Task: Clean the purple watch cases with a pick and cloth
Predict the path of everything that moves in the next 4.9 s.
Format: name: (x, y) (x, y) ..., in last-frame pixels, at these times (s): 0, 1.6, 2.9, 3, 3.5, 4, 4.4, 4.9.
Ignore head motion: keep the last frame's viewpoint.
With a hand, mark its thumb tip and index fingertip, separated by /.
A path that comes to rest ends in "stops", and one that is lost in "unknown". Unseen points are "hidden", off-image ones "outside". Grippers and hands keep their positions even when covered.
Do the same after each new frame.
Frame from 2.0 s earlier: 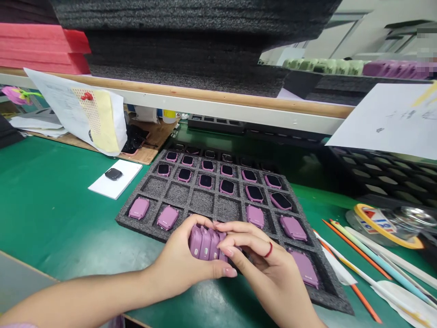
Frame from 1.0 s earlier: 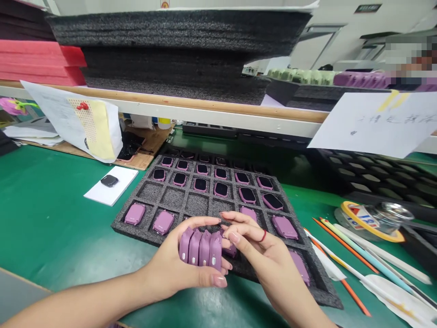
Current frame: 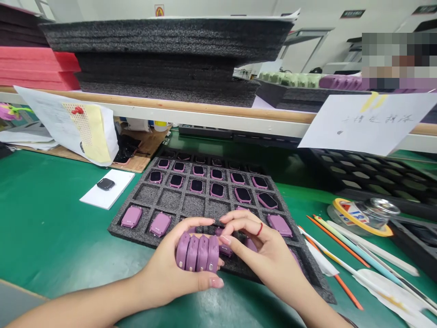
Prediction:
purple watch case: (182, 251) (185, 246) (97, 198) stops
purple watch case: (213, 254) (211, 252) (135, 194) (172, 219) (242, 282) (246, 276) (243, 275) (238, 274)
purple watch case: (203, 253) (204, 251) (127, 194) (164, 218) (229, 282) (232, 272) (229, 269) (225, 268)
purple watch case: (192, 252) (194, 249) (118, 195) (154, 218) (216, 283) (218, 268) (215, 265) (212, 265)
left hand: (226, 286)/(210, 224) (227, 274)/(204, 236) (144, 204)/(138, 185) (183, 236)/(174, 206) (261, 318)/(252, 264) (236, 298)/(233, 226) (251, 323)/(231, 242) (247, 321)/(233, 257)
right hand: (219, 232)/(222, 239) (205, 249)/(195, 234) (229, 239)/(220, 220) (226, 238)/(219, 218) (258, 254)/(206, 222) (206, 288)/(234, 203) (208, 285)/(225, 214) (206, 281)/(226, 211)

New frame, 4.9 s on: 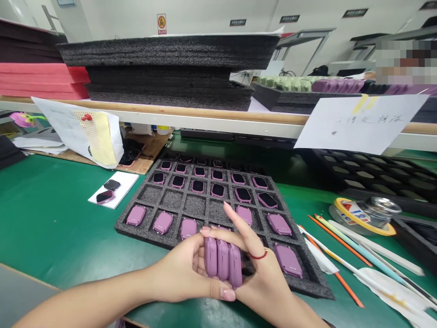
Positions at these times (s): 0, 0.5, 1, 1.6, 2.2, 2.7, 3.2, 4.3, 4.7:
purple watch case: (235, 265) (220, 256) (222, 261) (212, 246) (215, 258) (214, 255) (218, 256) (218, 210) (218, 210)
purple watch case: (223, 260) (209, 253) (211, 257) (201, 251) (200, 258) (199, 259) (199, 255) (211, 253) (211, 256)
purple watch case: (211, 257) (195, 255) (197, 262) (193, 256) (191, 261) stops
clear protective film: hidden hidden hidden hidden (239, 238) (217, 248) hidden hidden hidden
left hand: (242, 305)/(231, 252) (237, 285)/(223, 243) (236, 285)/(229, 246) (209, 224)/(221, 242) (208, 230)/(227, 247) (213, 235)/(220, 246) (210, 229)/(217, 249) (208, 220)/(220, 248) (207, 221)/(230, 248)
right hand: (206, 273)/(223, 207) (245, 275)/(221, 216) (246, 264)/(223, 229) (213, 257)/(218, 261) (252, 260)/(247, 251) (213, 283)/(209, 252) (211, 274)/(214, 235) (218, 247)/(221, 257) (259, 229)/(263, 220)

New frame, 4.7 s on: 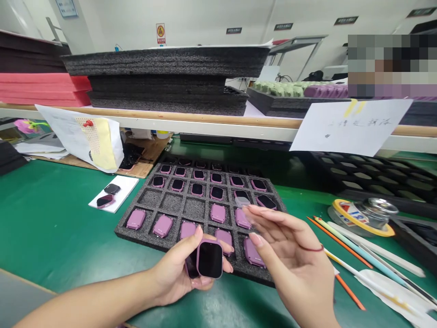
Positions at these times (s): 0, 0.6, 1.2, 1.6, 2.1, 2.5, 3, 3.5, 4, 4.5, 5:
purple watch case: (210, 259) (212, 259) (211, 259) (195, 207) stops
purple watch case: (192, 264) (195, 265) (194, 265) (205, 269) (208, 254) (212, 258) (213, 257) (213, 258) (217, 262) (215, 256) (172, 203)
clear protective film: (243, 206) (212, 256) hidden hidden hidden hidden hidden hidden hidden hidden hidden
clear protective film: hidden hidden hidden hidden hidden (242, 242) (231, 235) (213, 256) hidden hidden hidden
left hand: (206, 223)/(229, 251) (207, 227)/(222, 251) (207, 225)/(216, 252) (220, 251)/(219, 266) (206, 224)/(217, 253) (207, 224)/(230, 249) (204, 225)/(228, 250) (206, 227)/(227, 245) (208, 233)/(209, 253) (207, 224)/(222, 251) (230, 283)/(223, 296)
right hand: (256, 231)/(259, 221) (216, 287)/(207, 265) (210, 266)/(209, 237) (196, 210)/(196, 197) (204, 274)/(211, 267) (249, 230)/(250, 243) (250, 257)/(235, 248) (237, 296)/(212, 281) (205, 278)/(211, 245) (205, 276)/(205, 234) (164, 209)/(166, 194)

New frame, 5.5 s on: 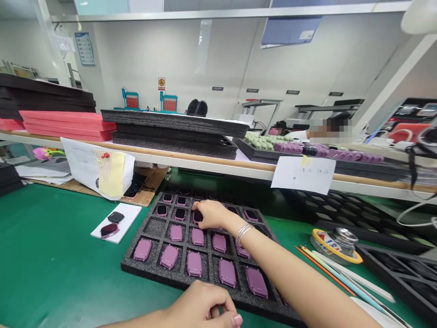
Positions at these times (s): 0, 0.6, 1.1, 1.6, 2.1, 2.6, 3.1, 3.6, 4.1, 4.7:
stack of purple watch cases: (198, 216) (217, 219) (238, 223) (259, 229) (236, 270) (236, 286) (237, 288) stops
left hand: (240, 320)/outside outside outside outside (211, 248)/(229, 257) (222, 259)/(234, 276) (247, 309)/(240, 277) (249, 310)/(239, 278) outside/(247, 293) (250, 325)/(240, 275)
right hand: (196, 218)/(195, 209) (216, 224)/(214, 215) (236, 228)/(231, 220) (253, 232)/(250, 225) (227, 276)/(216, 246) (221, 297)/(225, 244) (223, 303)/(230, 240) (220, 306)/(229, 242) (221, 307)/(230, 243) (222, 303)/(233, 239)

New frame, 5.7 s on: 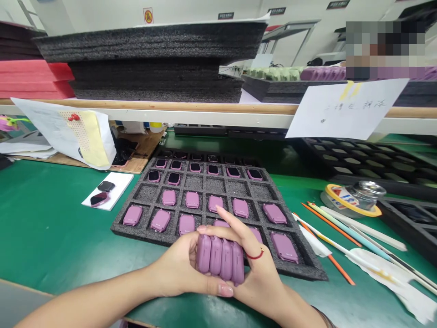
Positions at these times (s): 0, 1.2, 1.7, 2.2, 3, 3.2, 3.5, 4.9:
stack of purple watch cases: (220, 258) (215, 277) (214, 271) (222, 257) (221, 254) (218, 254) (217, 254) (208, 253)
left hand: (241, 298)/(239, 262) (230, 303)/(238, 261) (236, 299)/(238, 251) (241, 291)/(240, 255) (221, 250)/(222, 245) (225, 250)/(219, 248) (212, 228)/(224, 251) (234, 276)/(228, 247)
right hand: (203, 271)/(217, 209) (256, 229)/(225, 197) (196, 287)/(207, 206) (205, 272)/(230, 205) (204, 268)/(225, 200) (201, 266)/(220, 199) (202, 265)/(221, 200) (206, 265)/(188, 259)

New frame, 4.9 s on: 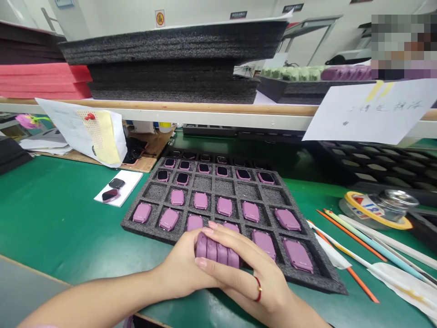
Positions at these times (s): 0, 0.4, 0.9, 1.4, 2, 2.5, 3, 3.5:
stack of purple watch cases: (217, 254) (221, 266) (221, 270) (230, 261) (213, 247) (214, 254) stops
clear protective film: hidden hidden hidden hidden hidden (218, 219) (249, 239) hidden
left hand: (245, 279)/(239, 250) (246, 296)/(238, 250) (237, 288)/(244, 255) (247, 313)/(227, 212) (218, 232)/(230, 233) (207, 233)/(237, 257) (208, 238)/(233, 240) (210, 241)/(227, 236)
right hand: (216, 266)/(198, 259) (264, 224)/(241, 214) (239, 234)/(213, 215) (208, 275)/(234, 199) (230, 252)/(236, 261) (215, 280)/(224, 226) (269, 265)/(264, 255) unknown

